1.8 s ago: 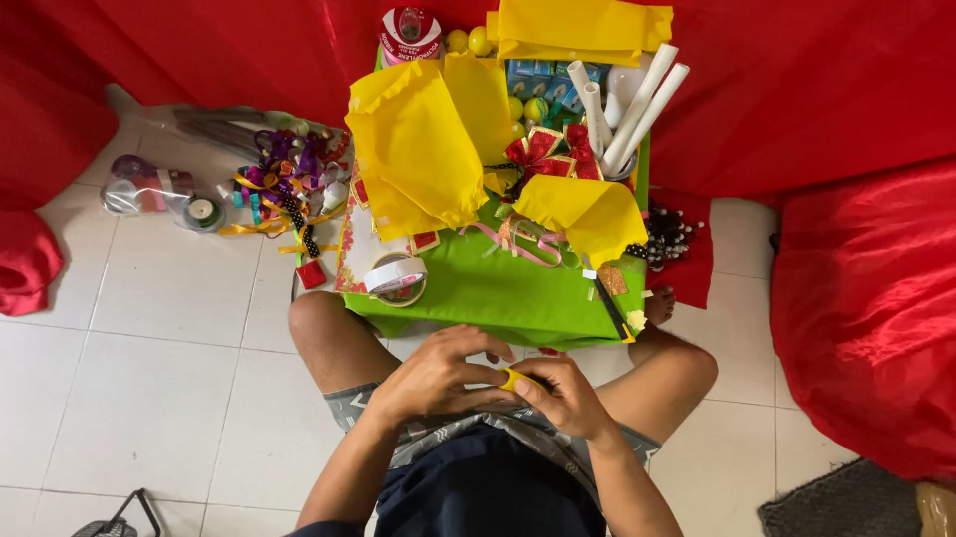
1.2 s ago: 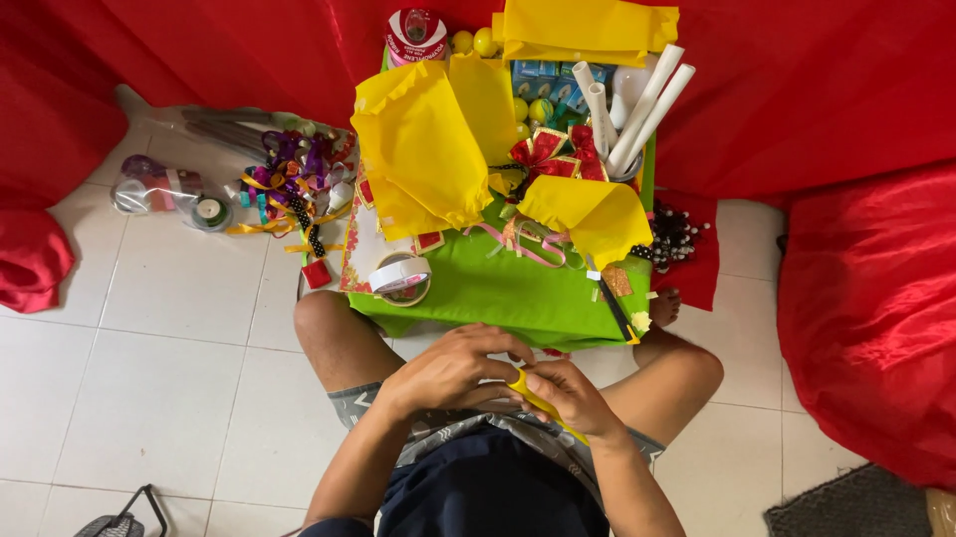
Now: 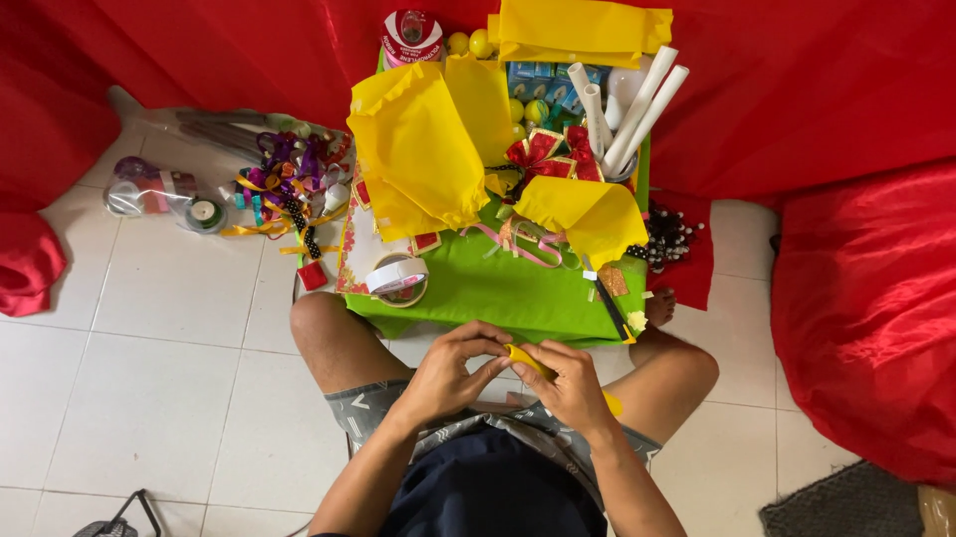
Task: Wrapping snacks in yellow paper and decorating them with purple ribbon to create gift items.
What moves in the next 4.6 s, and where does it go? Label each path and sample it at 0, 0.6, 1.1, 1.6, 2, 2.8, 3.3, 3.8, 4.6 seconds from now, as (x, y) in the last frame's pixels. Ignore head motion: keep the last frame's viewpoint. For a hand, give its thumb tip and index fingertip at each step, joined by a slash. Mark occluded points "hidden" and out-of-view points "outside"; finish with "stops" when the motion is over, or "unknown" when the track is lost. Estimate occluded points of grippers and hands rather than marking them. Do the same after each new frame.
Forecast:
yellow paper-wrapped tube: (553, 376) (565, 384) (560, 381) (537, 340) (529, 332) (465, 253) (468, 253) (473, 259) (509, 331)
small teal-capped stick: hidden hidden hidden hidden hidden hidden hidden (573, 187) (541, 280)
left hand: (507, 357)/(508, 358) (494, 373)/(500, 363) (495, 368)/(503, 353) (543, 370)/(541, 368) (540, 361)/(535, 351) (471, 250)/(483, 246) (472, 252)/(485, 248) (483, 264)/(492, 255) (514, 364)/(519, 348)
right hand: (517, 361)/(507, 348) (507, 383)/(506, 370) (508, 375)/(506, 365) (574, 289)/(548, 290) (541, 306)/(540, 282) (509, 203)/(510, 208) (504, 197)/(508, 202) (589, 180)/(589, 163) (541, 294)/(544, 267)

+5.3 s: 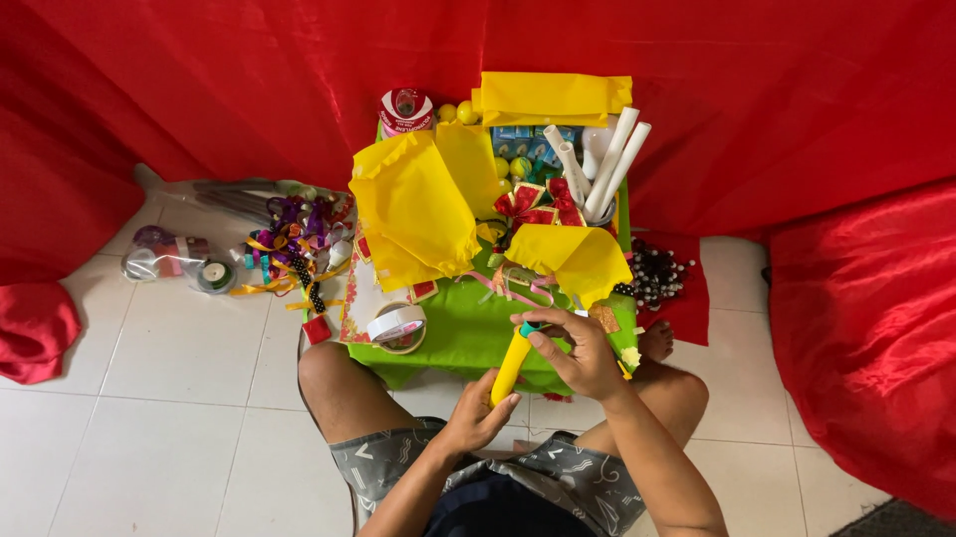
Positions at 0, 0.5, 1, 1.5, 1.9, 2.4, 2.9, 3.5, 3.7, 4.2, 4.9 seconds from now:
yellow paper-wrapped tube: (509, 367) (506, 359) (506, 360) (506, 344) (482, 316) (479, 301) (495, 314) (499, 317) (501, 326) stops
small teal-capped stick: (529, 330) (517, 317) (516, 316) (521, 302) (482, 273) (442, 244) (439, 276) hidden hidden hidden hidden
small yellow paper sheet: (574, 257) (574, 257) (574, 257) (574, 257) (574, 257) (574, 257) (574, 257) (574, 257) (574, 257) (574, 257) (510, 251)
left hand: (518, 398)/(521, 384) (514, 392)/(519, 379) (514, 392)/(518, 381) (512, 372)/(513, 374) (492, 322)/(499, 314) (494, 312)/(495, 297) (484, 302)/(497, 297) (490, 305)/(498, 314) (485, 345)/(486, 361) (484, 337)/(486, 340) (487, 336)/(485, 336)
right hand: (531, 341)/(524, 321) (514, 356)/(510, 312) (512, 352)/(509, 313) (503, 355)/(514, 306) (501, 347)/(499, 324) (512, 355)/(510, 337) (543, 345)/(537, 335) (533, 350)/(538, 334) (540, 348)/(538, 332) (561, 268)/(573, 249) (553, 231)/(537, 218)

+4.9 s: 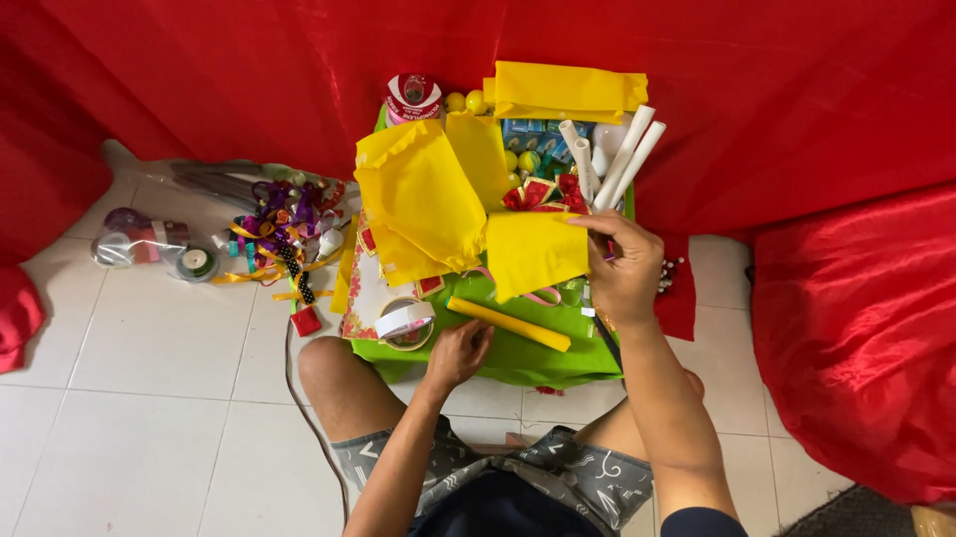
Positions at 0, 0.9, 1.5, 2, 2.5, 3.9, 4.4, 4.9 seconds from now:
small yellow paper sheet: (536, 251) (445, 246) stops
orange glitter ribbon: hidden (564, 257) (565, 257) (564, 255) (559, 252) (559, 257) (562, 267) (531, 263)
left hand: (492, 334)/(489, 334) (490, 336)/(486, 341) (491, 337)/(486, 345) (489, 338)/(484, 345) (488, 336)/(483, 344) (491, 336)/(484, 341) (553, 307)/(532, 276) (561, 296)/(564, 289)
right hand: (577, 231)/(564, 218) (519, 196)/(517, 181) (588, 269)/(582, 250) (550, 291)/(541, 278) (551, 274)/(542, 269) (612, 240)/(602, 236) (600, 251)/(592, 249) (583, 236)/(577, 203)

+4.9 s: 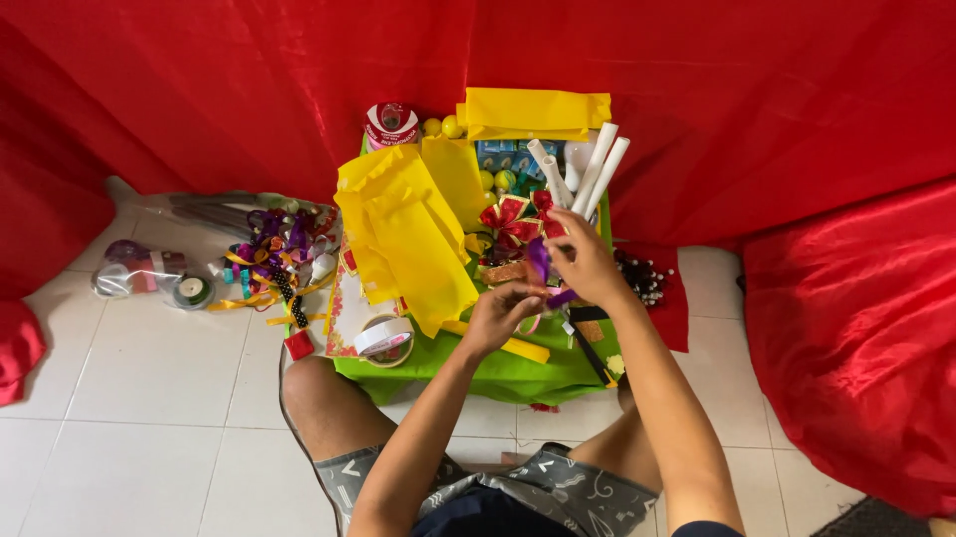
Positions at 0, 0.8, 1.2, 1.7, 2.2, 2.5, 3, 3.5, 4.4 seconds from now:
purple ribbon strip: (541, 268) (503, 277) (520, 263) (630, 251) (560, 326) (537, 347) (539, 350) (601, 403) (602, 414)
orange glitter ribbon: (506, 273) (505, 249) (496, 257) stops
left hand: (538, 304)/(540, 297) (486, 281)/(491, 272) (481, 281)/(477, 265) (518, 305)/(523, 288) (550, 374)/(552, 371) (533, 425)/(545, 421) (529, 434)/(538, 438) (521, 370)/(528, 346) (482, 333)/(480, 303)
right hand: (554, 245)/(546, 214) (501, 276)/(514, 271) (514, 252)/(523, 251) (657, 241)/(645, 257) (563, 319)/(542, 295) (554, 302)/(544, 287) (554, 306)/(573, 297) (623, 364)/(626, 344) (617, 389)/(625, 377)

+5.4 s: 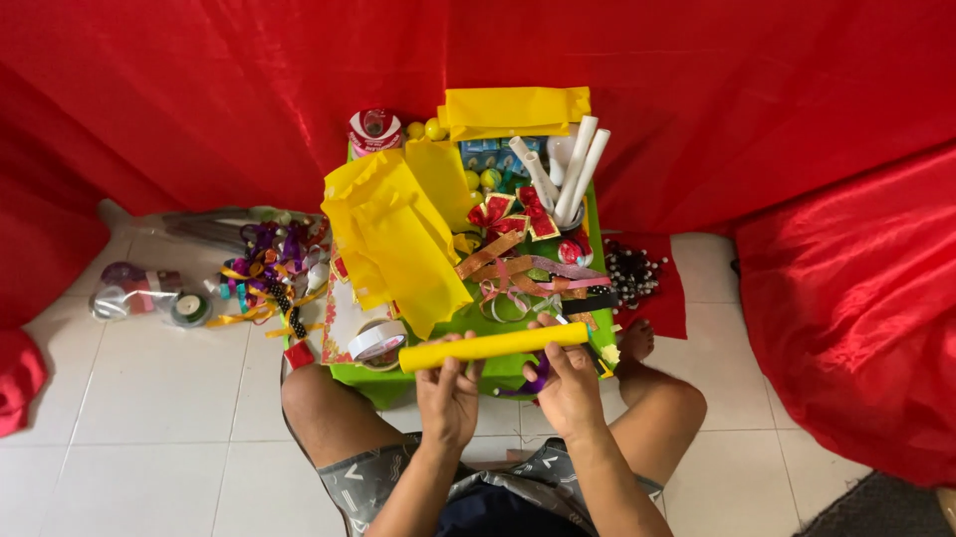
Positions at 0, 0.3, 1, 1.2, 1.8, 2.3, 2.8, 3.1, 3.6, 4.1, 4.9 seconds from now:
yellow paper-wrapped tube: (493, 346) (535, 370) (495, 389) (490, 394) (463, 396) (461, 393) (456, 386) (458, 384) (457, 384) (442, 391) (442, 364)
small teal-capped stick: hidden hidden (520, 318) (512, 321) (486, 317) (496, 321) (496, 321) (499, 323) (503, 327) (452, 334) (467, 368)
purple ribbon strip: (536, 379) (564, 361) (544, 348) (538, 352) (535, 350) (526, 374) (517, 367) (511, 364) (512, 365) (510, 364) (492, 372)
left hand: (452, 362)/(443, 344) (497, 438)/(495, 356) (512, 393)/(517, 353) (508, 391)/(514, 359) (488, 365)/(486, 345) (499, 370)/(494, 345) (502, 370)/(491, 345) (506, 373)/(489, 346) (509, 376)/(486, 347) (492, 374)/(483, 353) (498, 379)/(491, 370)
right hand: (551, 347)/(543, 319) (569, 344)/(560, 326) (518, 356)/(519, 337) (510, 359)/(512, 341) (537, 357)/(554, 343) (531, 363)/(543, 356) (526, 363)/(520, 361) (513, 360)/(514, 339) (513, 357)/(517, 343) (515, 362)/(518, 352) (497, 378)/(505, 365)

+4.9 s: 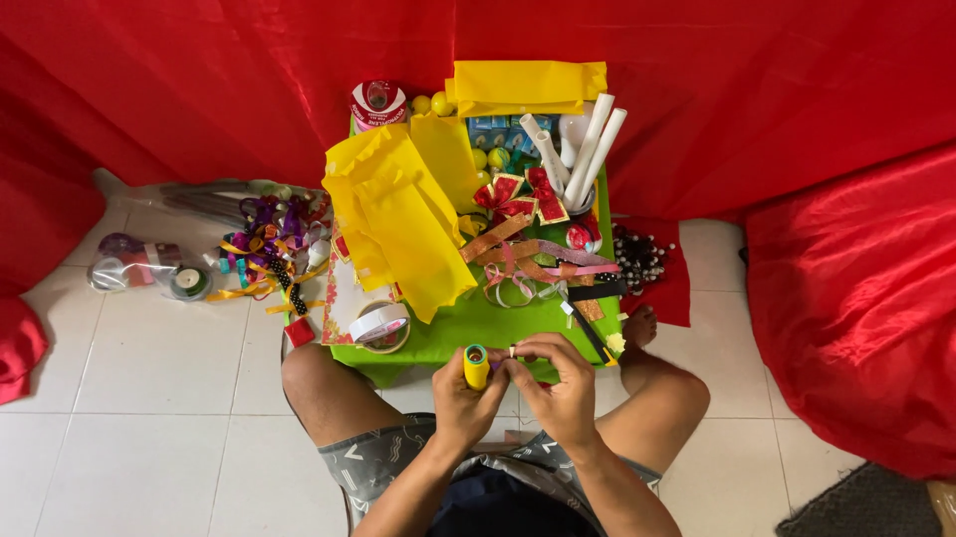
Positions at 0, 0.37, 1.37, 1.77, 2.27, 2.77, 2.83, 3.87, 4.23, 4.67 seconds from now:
yellow paper-wrapped tube: (476, 370) (477, 368) (478, 383) (473, 383) (474, 380) (477, 360) (477, 359) (472, 333) (466, 290) (467, 319)
small teal-capped stick: (475, 355) (476, 351) (464, 328) (466, 329) (471, 330) (478, 343) (480, 341) (460, 278) (444, 260) (456, 276)
purple ribbon strip: (500, 361) (502, 359) (515, 360) (513, 359) (514, 362) (508, 354) (508, 354) (505, 333) (513, 292) (490, 298)
left hand: (506, 368)/(499, 359) (509, 365)/(502, 360) (514, 366)/(496, 360) (514, 365)/(497, 358) (513, 365)/(503, 356) (515, 361)/(507, 355) (510, 361)/(505, 354) (513, 323)/(503, 314) (511, 275)/(494, 277) (499, 299)/(489, 301)
right hand: (506, 367)/(514, 354) (516, 361)/(517, 355) (524, 359)/(523, 353) (526, 352)/(524, 354) (527, 351)/(522, 358) (526, 352)/(522, 356) (529, 350)/(524, 354) (606, 318)/(606, 318) (632, 344)/(638, 346) (615, 357)/(620, 347)

